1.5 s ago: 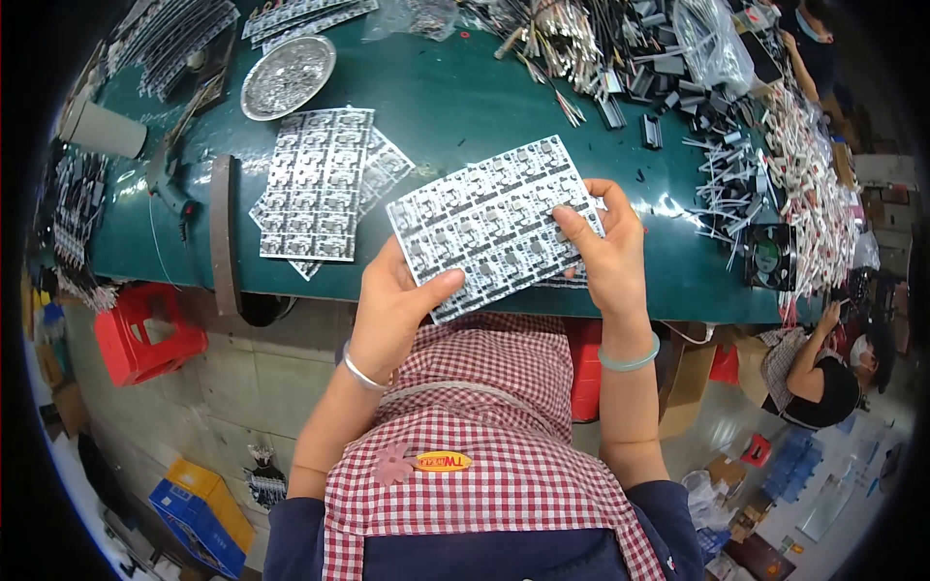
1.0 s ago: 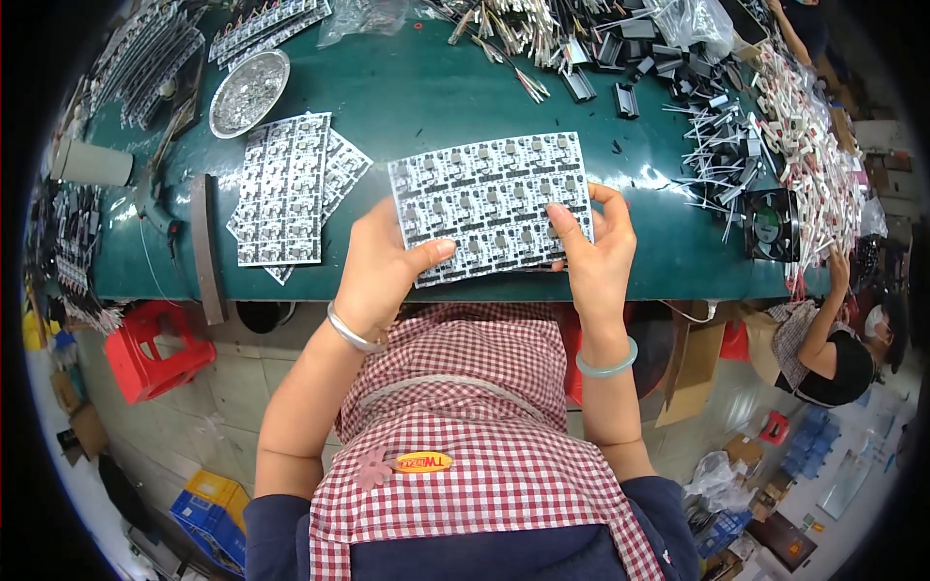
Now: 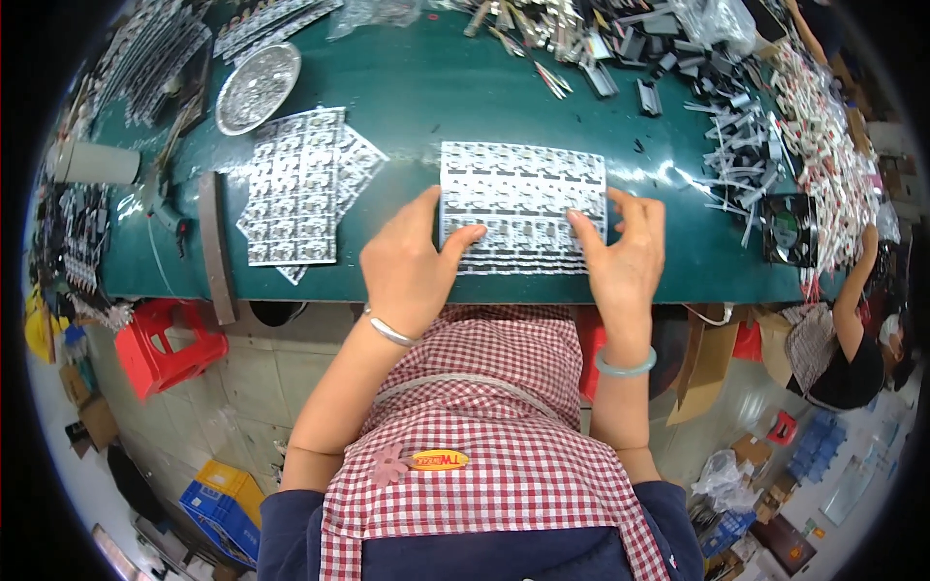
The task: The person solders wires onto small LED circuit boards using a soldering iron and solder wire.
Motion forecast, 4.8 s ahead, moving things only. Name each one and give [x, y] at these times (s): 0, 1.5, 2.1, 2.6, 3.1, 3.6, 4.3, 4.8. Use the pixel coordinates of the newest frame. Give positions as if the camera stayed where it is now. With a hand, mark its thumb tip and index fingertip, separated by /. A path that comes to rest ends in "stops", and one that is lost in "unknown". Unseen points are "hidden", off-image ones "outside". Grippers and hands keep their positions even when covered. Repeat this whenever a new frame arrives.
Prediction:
white circuit board panel: [295, 186] [525, 188] [523, 186] [523, 186] hidden hidden hidden hidden
white circuit board panel: [357, 167] [357, 167] [357, 167] [300, 206] [510, 172] [527, 177] stops
left hand: [470, 229]/[434, 193] [444, 218]/[439, 200] [409, 234]/[400, 218] [291, 287]/[268, 270] [423, 227]/[408, 187] [444, 215]/[433, 181] [453, 229]/[445, 219] [462, 236]/[450, 224]
right hand: [578, 217]/[610, 192] [588, 222]/[607, 205] [594, 202]/[626, 170] [356, 191]/[361, 148] [582, 202]/[602, 166] [590, 208]/[606, 181] [597, 209]/[610, 184] [603, 204]/[613, 179]

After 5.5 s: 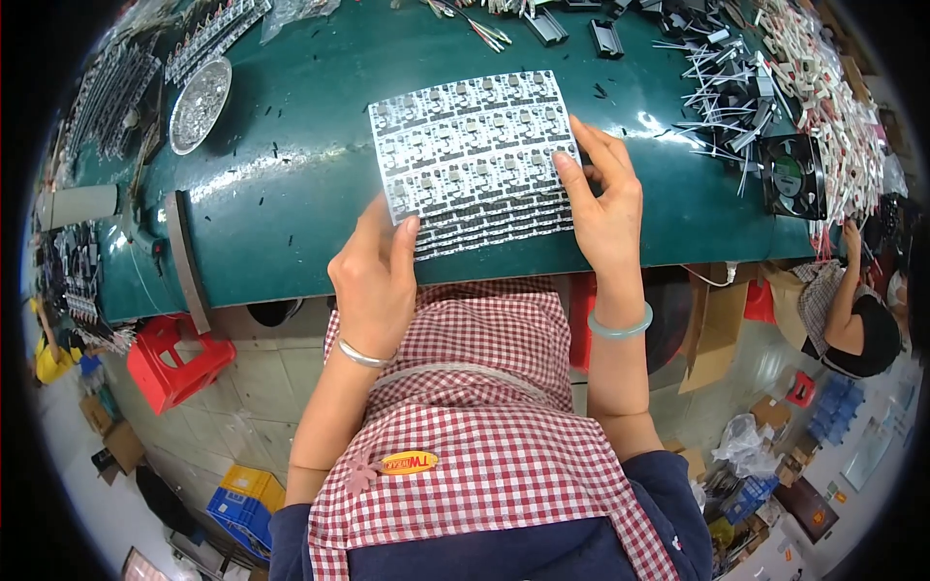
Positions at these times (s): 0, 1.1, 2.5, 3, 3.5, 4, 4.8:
flat brown metal bar: [183, 261] [180, 238] [502, 166] [478, 176] stops
green soldering gun: [137, 229] [137, 229] [137, 229] [137, 229] [141, 228] [143, 224] [118, 282]
left hand: [409, 221]/[388, 193] [191, 257]/[171, 252] [467, 213]/[493, 156] [173, 267]/[160, 257] [169, 272]/[143, 271] [157, 231]/[145, 250] [129, 285]/[128, 257]
right hand: [558, 158]/[572, 124] [548, 159]/[568, 125] [590, 124]/[603, 93] outside outside outside outside

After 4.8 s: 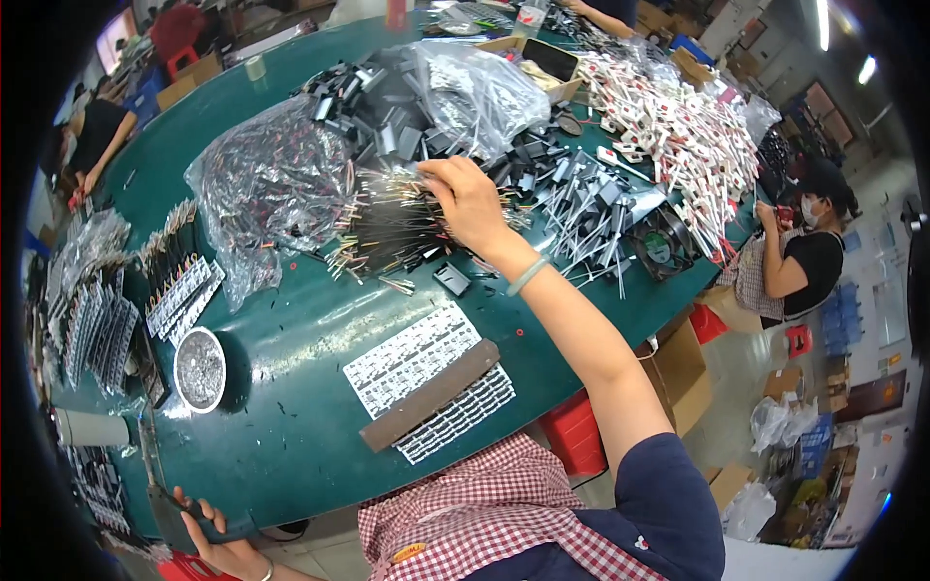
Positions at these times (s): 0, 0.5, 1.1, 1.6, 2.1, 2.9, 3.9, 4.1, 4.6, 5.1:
green soldering gun: [167, 508] [192, 497] [223, 495] [236, 484] [246, 489] [343, 483] [442, 479] stops
bundle of black wires: [407, 221] [395, 255] stops
single black wire with colored leads: hidden hidden hidden hidden [453, 257] [520, 388] [511, 404] [509, 406] [502, 409] [500, 410]
left hand: [181, 512]/[169, 489] [209, 504]/[200, 477] [244, 506]/[232, 476] [260, 501]/[245, 468] [271, 503]/[256, 469] [347, 509]/[353, 468] [451, 504]/[436, 485] [451, 502]/[437, 486] [444, 511]/[437, 495] [445, 506]/[440, 493]
right hand: [430, 184]/[427, 172] [407, 175]/[396, 170] [488, 134]/[489, 122] [480, 291]/[472, 274] [456, 280]/[456, 272] [524, 390]/[523, 386] [523, 411]/[519, 399] [521, 412]/[517, 403] [515, 419]/[511, 405] [513, 419]/[510, 406]

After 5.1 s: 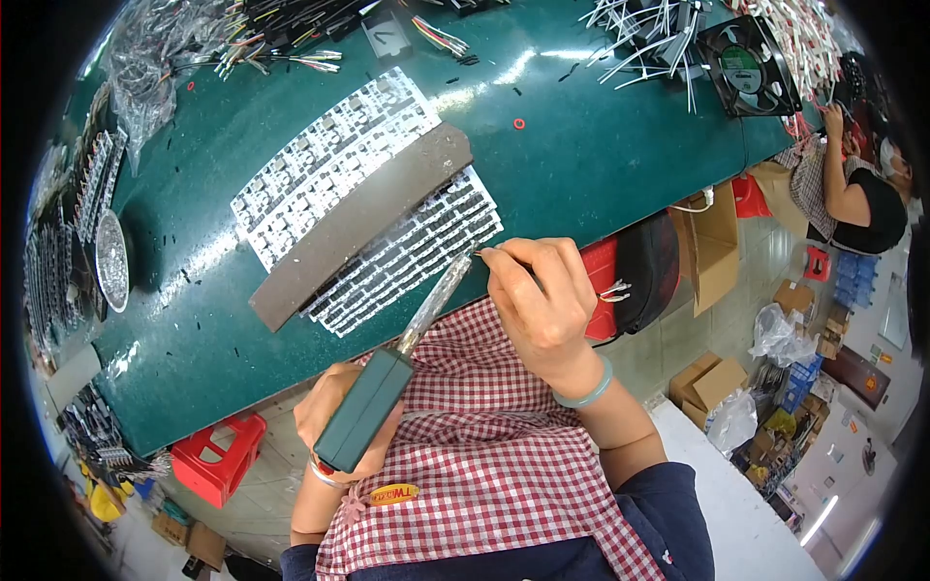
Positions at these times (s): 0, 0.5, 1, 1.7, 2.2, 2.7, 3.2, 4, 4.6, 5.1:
green soldering gun: [375, 392] [379, 389] [381, 389] [361, 411] [361, 404] [363, 396] [364, 391] [370, 388] stops
single black wire with colored leads: [482, 254] [482, 254] [483, 254] [482, 253] [485, 254] [496, 247] [506, 241] stops
left hand: [395, 402]/[384, 384] [396, 397]/[381, 381] [393, 399]/[374, 386] [380, 410]/[364, 391] [378, 403]/[365, 377] [377, 400]/[368, 376] [382, 395]/[370, 371] [387, 390]/[374, 365] stops

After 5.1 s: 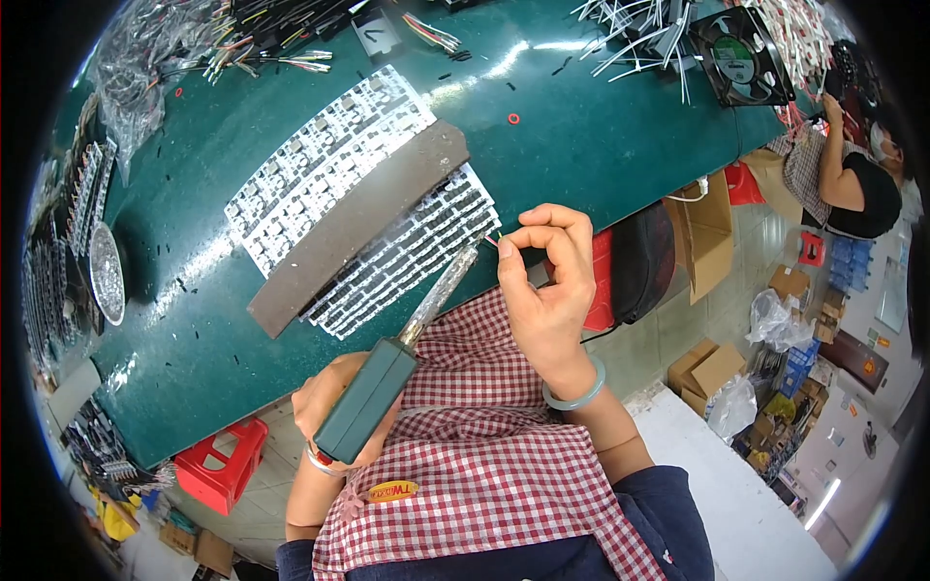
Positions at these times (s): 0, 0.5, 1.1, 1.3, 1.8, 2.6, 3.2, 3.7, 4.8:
green soldering gun: [376, 383] [363, 392] [364, 391] [367, 389] [373, 383] [383, 373] [384, 374] [372, 359] [377, 368]

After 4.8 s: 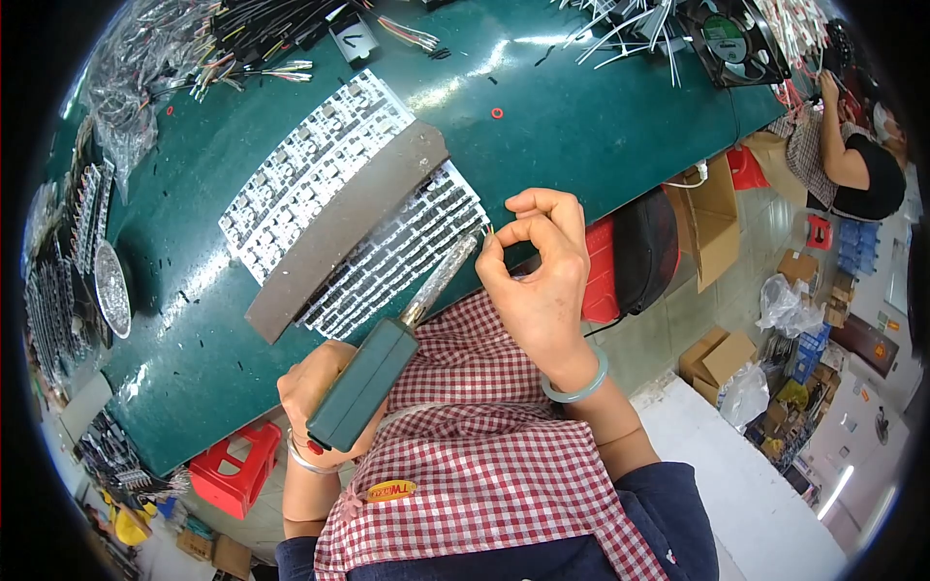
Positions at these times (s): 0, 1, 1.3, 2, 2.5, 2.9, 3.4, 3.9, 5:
green soldering gun: [375, 369] [124, 483] [171, 447] [358, 380] [379, 366] [383, 365] [355, 389] [357, 387] [374, 371]
left hand: [382, 376]/[366, 363] [137, 440]/[127, 432] [212, 434]/[188, 407] [380, 391]/[368, 370] [388, 379]/[373, 356] [392, 378]/[373, 361] [377, 389]/[360, 366] [374, 396]/[361, 365] [382, 386]/[369, 367]

